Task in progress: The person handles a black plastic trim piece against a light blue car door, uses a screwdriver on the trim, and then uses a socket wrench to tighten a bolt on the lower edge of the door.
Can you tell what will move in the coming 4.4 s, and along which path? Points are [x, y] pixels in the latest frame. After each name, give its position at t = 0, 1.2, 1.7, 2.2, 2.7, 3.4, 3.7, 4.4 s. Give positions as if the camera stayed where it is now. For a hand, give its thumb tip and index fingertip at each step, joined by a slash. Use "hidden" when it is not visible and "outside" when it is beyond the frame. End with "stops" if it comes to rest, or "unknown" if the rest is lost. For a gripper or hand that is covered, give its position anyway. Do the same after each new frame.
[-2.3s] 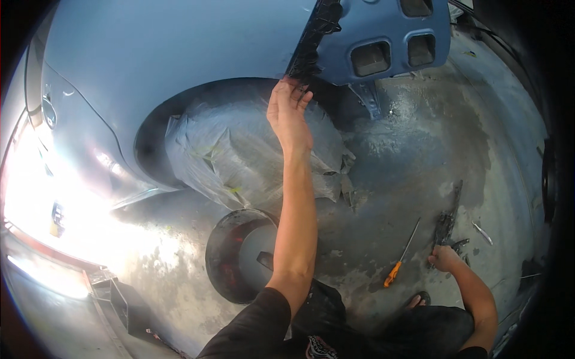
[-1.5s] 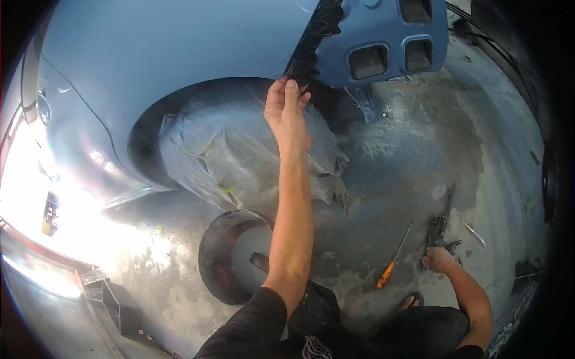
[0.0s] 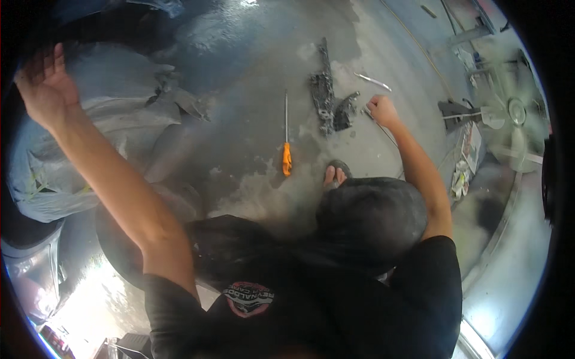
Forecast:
dark metal socket wrench: [386, 134] [385, 136] [378, 144] [373, 131] [397, 132] [379, 122] hidden hidden
right hand: [366, 104]/[369, 108] [391, 144]/[396, 141] [396, 165]/[402, 158] [398, 171]/[402, 168] [415, 151]/[414, 145] [378, 132]/[379, 128] [372, 133]/[374, 126] [369, 109]/[369, 105]

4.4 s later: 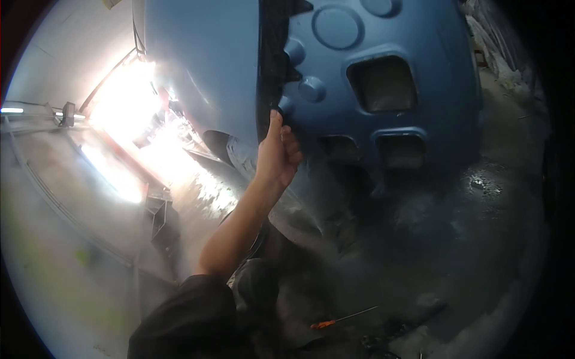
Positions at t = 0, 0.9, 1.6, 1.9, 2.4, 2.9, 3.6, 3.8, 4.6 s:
long orange-handled screwdriver: [343, 319] [343, 319] [343, 319] [343, 319] [343, 319] [343, 319] [343, 319] [343, 319] [356, 328]
left hand: [273, 108]/[286, 131] [266, 121]/[262, 135] [264, 129]/[265, 136] [272, 164]/[281, 163] [276, 154]/[285, 155] [287, 148]/[285, 153] [280, 140]/[288, 134] [283, 141]/[292, 137] [279, 146]/[290, 141]
right hand: outside outside outside outside [390, 325]/[406, 320] [342, 312]/[349, 312] [341, 315]/[346, 318] [352, 323]/[354, 324] [338, 327]/[336, 334]

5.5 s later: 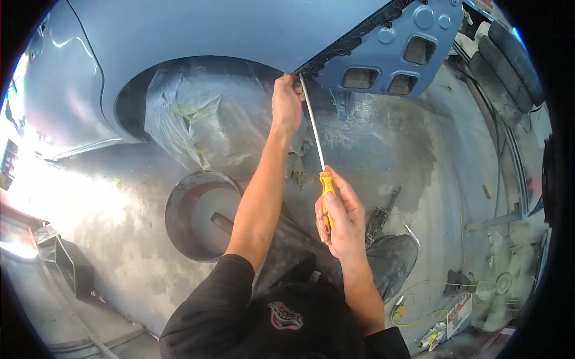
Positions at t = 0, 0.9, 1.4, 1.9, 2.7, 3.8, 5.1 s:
long orange-handled screwdriver: [321, 154] [316, 157] [318, 156] [318, 157] [316, 158] [318, 163] [308, 161]
left hand: [286, 76]/[295, 75] [285, 75]/[295, 75] [287, 75]/[295, 74] [285, 75]/[296, 75] [283, 80]/[296, 77] [306, 96]/[312, 115] [297, 76]/[301, 77]
right hand: [329, 195]/[325, 171] [324, 193]/[312, 175] [313, 191]/[321, 175] [313, 198]/[321, 171] [331, 193]/[313, 170] [312, 223]/[332, 197] [298, 220]/[318, 193]

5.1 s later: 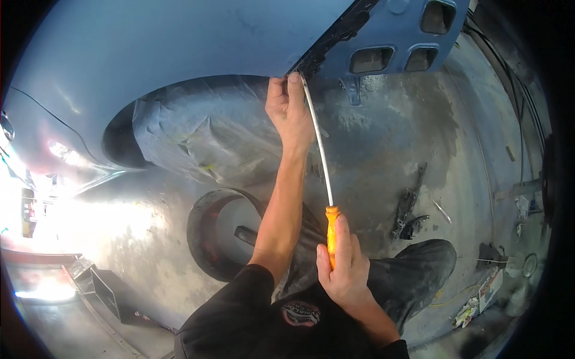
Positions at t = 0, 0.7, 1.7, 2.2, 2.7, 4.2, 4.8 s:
long orange-handled screwdriver: [325, 172] [337, 171] [331, 178] [328, 176] [332, 179] [331, 179] [337, 175]
left hand: [292, 75]/[298, 73] [291, 73]/[298, 80] [294, 79]/[295, 72] [306, 117]/[324, 126] [311, 112]/[328, 118] [290, 85]/[292, 79] [287, 76]/[290, 79]
right hand: [321, 247]/[340, 218] [348, 240]/[363, 211] [354, 231]/[327, 231] [350, 229]/[334, 222] [348, 249]/[350, 224] [329, 250]/[356, 222] [336, 242]/[365, 216]

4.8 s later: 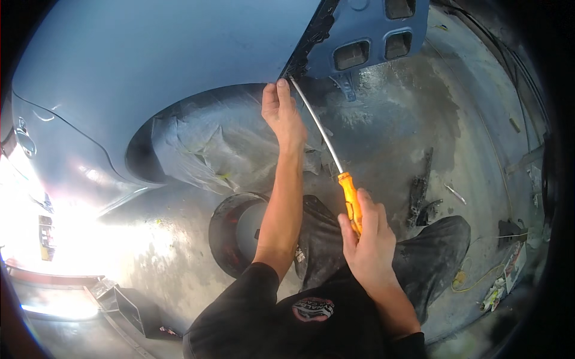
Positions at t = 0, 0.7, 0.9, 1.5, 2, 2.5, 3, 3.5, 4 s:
right hand: [343, 220]/[365, 190] [333, 221]/[343, 197] [336, 216]/[346, 190] [333, 225]/[351, 193] [332, 219]/[345, 194] [331, 214]/[345, 193] [329, 212]/[346, 185] [335, 205]/[326, 197] [346, 195]/[334, 192]

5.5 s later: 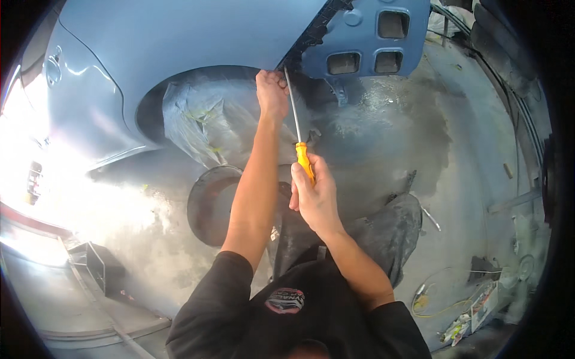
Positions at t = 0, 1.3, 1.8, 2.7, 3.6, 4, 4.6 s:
long orange-handled screwdriver: [298, 131] [302, 136] [303, 134] [315, 132] [314, 132] [306, 132] [306, 133]
left hand: [263, 70]/[277, 70] [266, 66]/[285, 66] [267, 68]/[286, 64] [290, 68]/[293, 63] [281, 72]/[288, 68] stops
right hand: [295, 165]/[297, 158] [310, 158]/[294, 159] [319, 160]/[306, 159] [328, 160]/[316, 161] [322, 161]/[323, 146] [305, 163]/[316, 140] [306, 157]/[304, 157]

